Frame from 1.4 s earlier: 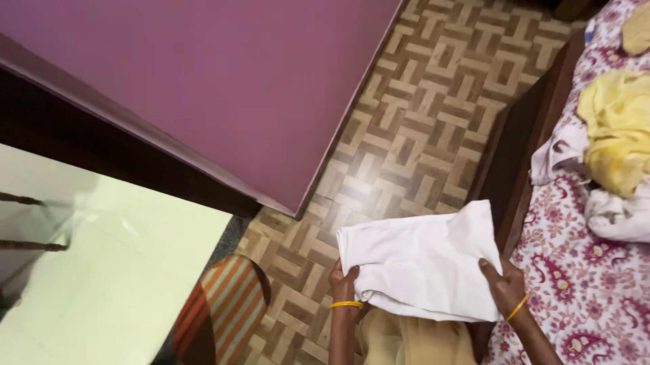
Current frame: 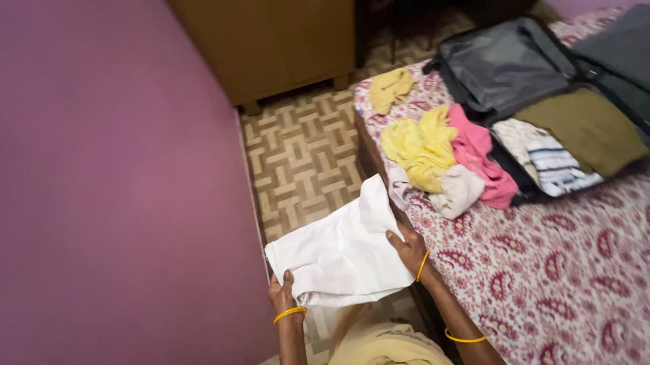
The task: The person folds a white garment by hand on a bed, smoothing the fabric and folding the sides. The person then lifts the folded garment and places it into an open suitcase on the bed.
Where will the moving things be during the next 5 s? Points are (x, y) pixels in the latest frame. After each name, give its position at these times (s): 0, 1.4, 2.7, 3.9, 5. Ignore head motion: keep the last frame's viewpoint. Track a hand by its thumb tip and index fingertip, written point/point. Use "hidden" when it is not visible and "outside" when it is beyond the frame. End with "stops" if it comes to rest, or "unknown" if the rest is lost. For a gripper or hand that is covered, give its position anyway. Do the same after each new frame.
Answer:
folded white garment: (340, 253) (369, 120) (428, 111) (513, 97) (522, 113)
left hand: (290, 268)/(288, 260) (328, 107)/(331, 105) (406, 85)/(411, 82) (492, 69)/(495, 68) (509, 103)/(521, 89)
right hand: (388, 232)/(387, 221) (412, 126)/(414, 125) (458, 132)/(461, 137) (546, 122)/(543, 128) (537, 132)/(558, 135)

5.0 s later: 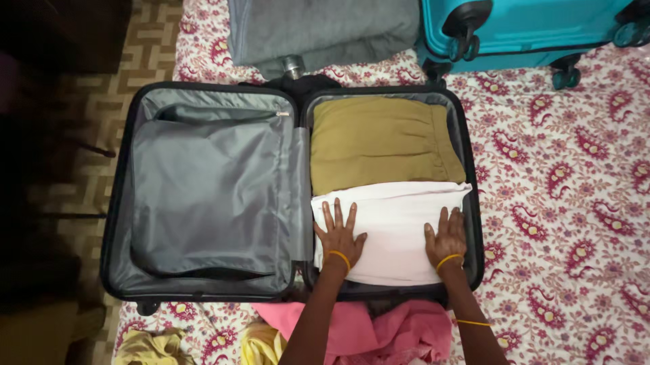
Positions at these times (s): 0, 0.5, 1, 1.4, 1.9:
folded white garment: (391, 231) (394, 230) (391, 231) (390, 227) (386, 217)
left hand: (366, 237)/(353, 204) (369, 233)/(358, 202) (382, 223)/(372, 188) (383, 221)/(372, 188) (371, 252)/(363, 213)
right hand: (426, 228)/(446, 209) (439, 220)/(456, 203) (423, 195)/(442, 176) (426, 187)/(444, 166) (402, 254)/(414, 237)

